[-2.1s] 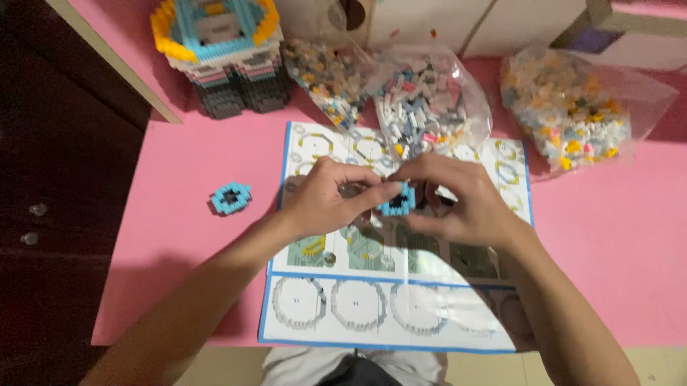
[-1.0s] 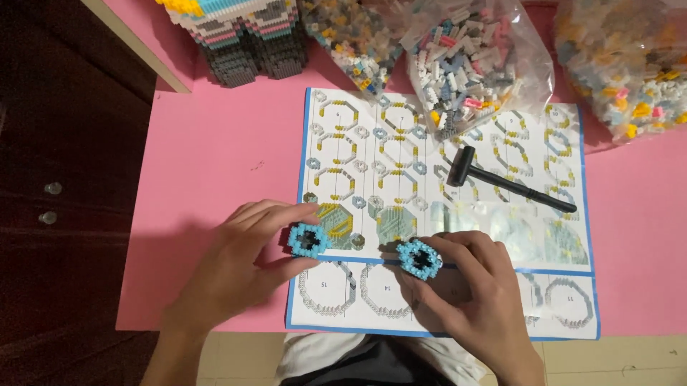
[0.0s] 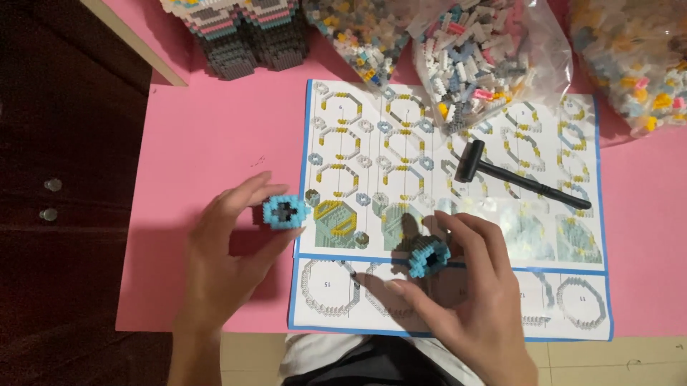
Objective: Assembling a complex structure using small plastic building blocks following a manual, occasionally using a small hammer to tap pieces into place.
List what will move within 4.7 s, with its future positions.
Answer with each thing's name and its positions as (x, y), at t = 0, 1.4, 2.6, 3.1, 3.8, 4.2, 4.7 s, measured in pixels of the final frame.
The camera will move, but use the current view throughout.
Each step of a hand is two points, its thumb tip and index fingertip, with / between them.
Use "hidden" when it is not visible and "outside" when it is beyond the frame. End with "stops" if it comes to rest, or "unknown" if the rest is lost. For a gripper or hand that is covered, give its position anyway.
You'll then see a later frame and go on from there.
small blue and gray block assembly: (282, 212) (279, 197) stops
small blue and gray block assembly: (427, 258) (380, 240) (433, 255) (424, 250) (424, 251) (425, 271) (405, 264)
left hand: (300, 230)/(268, 183) (286, 215)/(276, 170) (292, 216)/(279, 176) (293, 216)/(280, 175) (298, 219)/(271, 183) (429, 304)/(410, 226) (416, 274)/(407, 241)
right hand: (399, 282)/(438, 217) (368, 261)/(388, 220) (436, 262)/(435, 244) (410, 269)/(431, 234) (416, 273)/(428, 234) (425, 303)/(454, 252) (421, 300)/(427, 268)

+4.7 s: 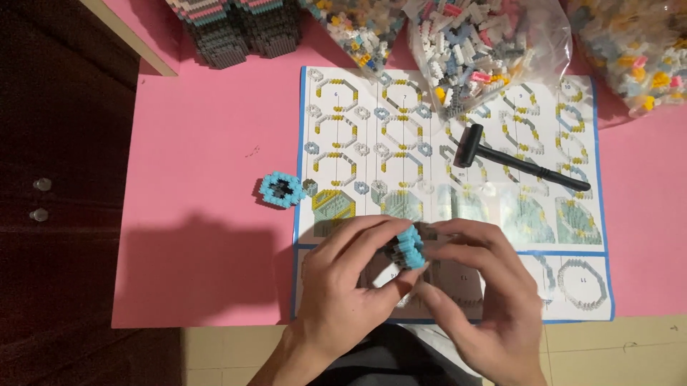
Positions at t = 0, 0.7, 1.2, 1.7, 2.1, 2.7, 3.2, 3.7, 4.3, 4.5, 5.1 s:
small blue and gray block assembly: (280, 190) (280, 190) (265, 175) (367, 253) (381, 275) (360, 258) (369, 263) (375, 280) (379, 270) stops
small blue and gray block assembly: (406, 248) (432, 235) (439, 210) (443, 211) (443, 211) (443, 211) (436, 225) (434, 269) (446, 275) (445, 277) (446, 250)
left hand: (417, 258)/(407, 224) (371, 252)/(340, 191) (285, 190)/(270, 151) (391, 275)/(368, 226) (382, 286)/(392, 248) (386, 276)/(367, 241) (378, 276)/(385, 246) (392, 307)/(395, 269) (375, 225)/(386, 283) (373, 225)/(393, 271) (375, 225)/(390, 277)
right hand: (423, 283)/(428, 252) (423, 250)/(438, 240) (419, 226)/(449, 213) (384, 292)/(419, 244) (387, 287)/(402, 261) (441, 265)/(471, 207) (440, 253)/(437, 212) (438, 298)/(438, 255) (448, 304)/(449, 262) (446, 305)/(447, 262) (443, 278)/(455, 244)

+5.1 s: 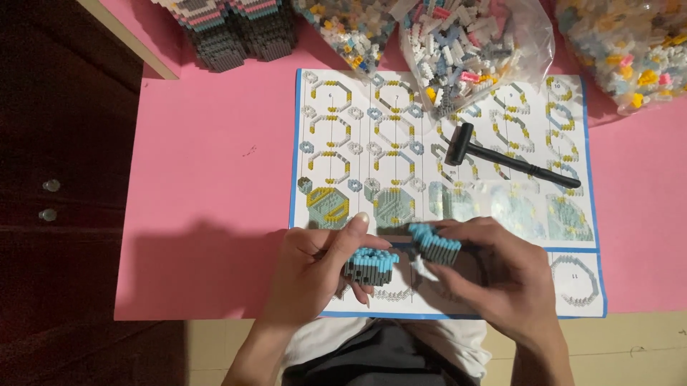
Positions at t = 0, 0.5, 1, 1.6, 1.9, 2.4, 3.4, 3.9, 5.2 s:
small blue and gray block assembly: (436, 246) (438, 257) (434, 271) (432, 272) (430, 272) (440, 268) (436, 265) (441, 272) (439, 271)
left hand: (365, 220)/(381, 272) (370, 226)/(353, 289) (368, 229)/(392, 250) (366, 225)/(391, 258) (368, 224)/(394, 253) (364, 220)/(385, 265) (367, 221)/(384, 268) (368, 225)/(391, 264) (374, 225)/(388, 271)
right hand: (433, 273)/(444, 239) (435, 279)/(445, 247) (430, 299)/(442, 258) (429, 301)/(442, 258) (428, 304)/(443, 257) (435, 293)/(446, 253) (438, 288)/(449, 256) (444, 297)/(452, 262) (442, 296)/(451, 263)

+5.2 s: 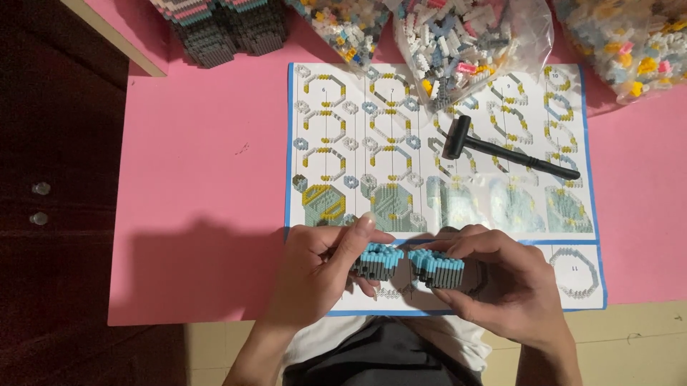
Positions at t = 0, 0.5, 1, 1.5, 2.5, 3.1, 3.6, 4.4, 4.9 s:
small blue and gray block assembly: (377, 262) (377, 260) (375, 264) (372, 267) (373, 265) (374, 265) (374, 265) (367, 270) (362, 266)
small blue and gray block assembly: (437, 268) (437, 269) (438, 269) (438, 270) (438, 271) (438, 271) (438, 272) (454, 283) (511, 315)
left hand: (370, 223)/(386, 269) (369, 224)/(386, 263) (361, 227)/(369, 237) (358, 231)/(356, 254) (361, 227)/(353, 256) (362, 228)/(354, 258) (363, 227)/(354, 257) (346, 213)/(367, 268) (337, 209)/(362, 272)
right hand: (441, 293)/(450, 260) (440, 294)/(451, 261) (441, 293)/(452, 258) (441, 293)/(452, 258) (441, 295)/(451, 259) (440, 295)/(448, 259) (443, 296)/(454, 261) (469, 307)/(468, 267) (559, 352)/(523, 298)

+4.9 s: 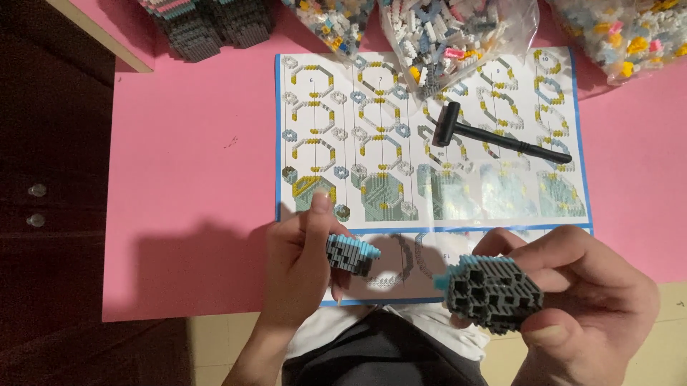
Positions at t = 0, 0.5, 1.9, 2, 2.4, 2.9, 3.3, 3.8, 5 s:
small blue and gray block assembly: (351, 254) (354, 252) (407, 270) (407, 270) (408, 261) (400, 278) (398, 276) (388, 261) (347, 259)
small blue and gray block assembly: (491, 293) (445, 244) (419, 211) (419, 211) (419, 211) (419, 211) (419, 211) (419, 211) (424, 262)
left hand: (324, 197)/(352, 261) (324, 195)/(337, 258) (393, 239)/(373, 297) (396, 239)/(378, 298) (368, 231)/(382, 302) (389, 237)/(366, 302) (386, 236)/(366, 289) (404, 291)/(376, 245) (356, 279)/(333, 254)
right hand: (538, 327)/(510, 279) (450, 265)/(471, 237) (396, 325)/(418, 247) (397, 324)/(419, 246) (392, 309)/(422, 241) (385, 328)/(411, 254) (372, 312)/(406, 242) (386, 284)/(404, 242) (421, 293)/(445, 245)

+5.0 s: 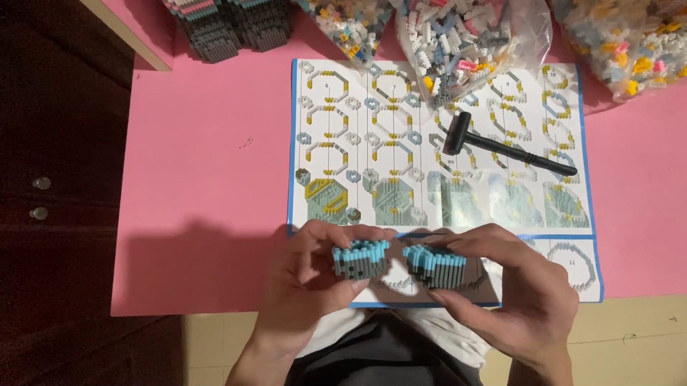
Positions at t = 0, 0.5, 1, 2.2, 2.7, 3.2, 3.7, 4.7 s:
small blue and gray block assembly: (360, 261) (377, 268) (368, 258) (367, 257) (370, 261) (387, 264) (398, 264) (379, 118)
small blue and gray block assembly: (436, 266) (443, 268) (455, 263) (463, 206) stops
left hand: (367, 281)/(346, 255) (385, 295)/(367, 259) (376, 280)/(369, 247) (387, 277)/(368, 250) (413, 281)/(400, 224) (378, 265)/(387, 205) (380, 309)/(400, 224) (370, 132)/(380, 82)
right hand: (431, 297)/(455, 250) (439, 298)/(462, 255) (451, 291)/(472, 251) (462, 225)/(475, 207) (457, 254)/(477, 228) (382, 276)/(407, 251) (415, 274)/(424, 254) (396, 134)/(392, 112)

